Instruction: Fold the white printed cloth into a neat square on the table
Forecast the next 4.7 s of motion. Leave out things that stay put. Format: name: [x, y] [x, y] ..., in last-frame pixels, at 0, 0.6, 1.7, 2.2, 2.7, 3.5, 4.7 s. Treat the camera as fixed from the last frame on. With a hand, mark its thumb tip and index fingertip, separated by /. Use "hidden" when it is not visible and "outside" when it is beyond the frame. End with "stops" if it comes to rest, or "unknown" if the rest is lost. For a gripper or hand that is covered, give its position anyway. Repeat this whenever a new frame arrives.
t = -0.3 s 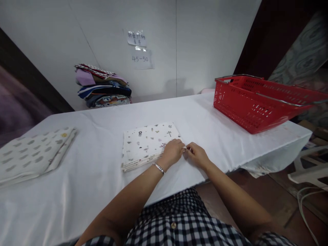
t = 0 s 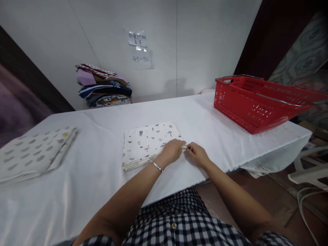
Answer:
left hand: [180, 149]/[186, 145] [181, 149]/[184, 150] [183, 148]/[184, 149] [186, 146]/[183, 150] [183, 148]/[183, 150] [181, 148]/[187, 138] [166, 158]/[174, 150]
right hand: [187, 149]/[187, 150] [187, 149]/[186, 150] [187, 149]/[187, 150] [188, 149]/[187, 150] [187, 150]/[187, 151] [185, 150]/[187, 150] [177, 157]/[171, 147]

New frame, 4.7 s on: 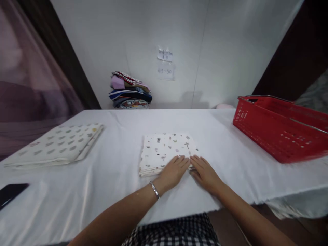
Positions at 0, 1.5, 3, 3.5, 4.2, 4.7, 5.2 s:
left hand: [181, 169]/[190, 163] [153, 149]/[150, 142] [150, 150]/[148, 143] [146, 146]/[141, 142] [147, 146]/[142, 142] stops
right hand: [194, 171]/[188, 159] [179, 150]/[179, 143] stops

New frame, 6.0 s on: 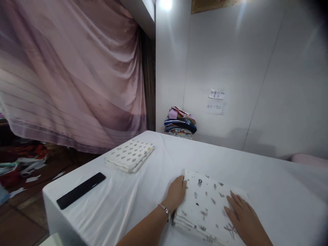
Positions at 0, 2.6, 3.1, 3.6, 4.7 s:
left hand: [186, 181]/[186, 178] [186, 183]/[186, 181] [185, 182]/[186, 183] stops
right hand: [227, 210]/[227, 198] [235, 219]/[227, 209] unknown

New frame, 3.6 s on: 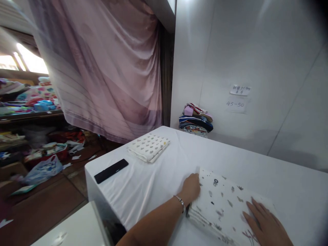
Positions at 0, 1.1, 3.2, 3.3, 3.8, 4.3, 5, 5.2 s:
white cloth with small animal and tree prints: [229, 206] [229, 206] [243, 197] stops
left hand: [197, 179]/[199, 181] [196, 178]/[199, 180] [211, 175]/[205, 171] [212, 177]/[204, 171] [209, 188]/[206, 190] [209, 193]/[206, 200] [208, 201]/[206, 205] [208, 201]/[205, 204]

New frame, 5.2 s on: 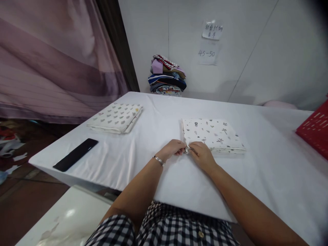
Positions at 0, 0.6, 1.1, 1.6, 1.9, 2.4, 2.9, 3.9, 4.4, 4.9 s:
right hand: [190, 150]/[187, 147] [190, 149]/[187, 147] [189, 150]/[188, 148] [189, 149]/[188, 148] [191, 149]/[189, 148] [189, 153]/[188, 149] [193, 148]/[190, 145] [194, 149]/[190, 145] [190, 150]/[186, 147] [197, 151]/[194, 147]

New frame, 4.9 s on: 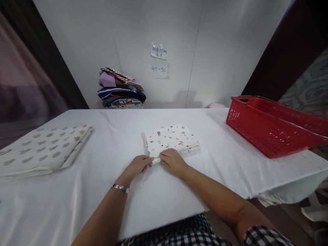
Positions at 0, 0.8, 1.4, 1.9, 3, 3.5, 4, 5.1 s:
white cloth with small animal and tree prints: [171, 141] [171, 142] [171, 142] [171, 142] [170, 142] [170, 143] [177, 144] [174, 142]
left hand: [155, 158]/[149, 165] [154, 158]/[150, 164] [154, 158]/[150, 164] [154, 158]/[150, 164] [154, 160]/[151, 165] [154, 161]/[149, 162] [170, 166]/[163, 174] [146, 143]/[146, 137]
right hand: [163, 161]/[159, 158] [199, 144]/[195, 144] [201, 146]/[198, 146] [200, 146]/[197, 145] [189, 148]/[185, 147] unknown

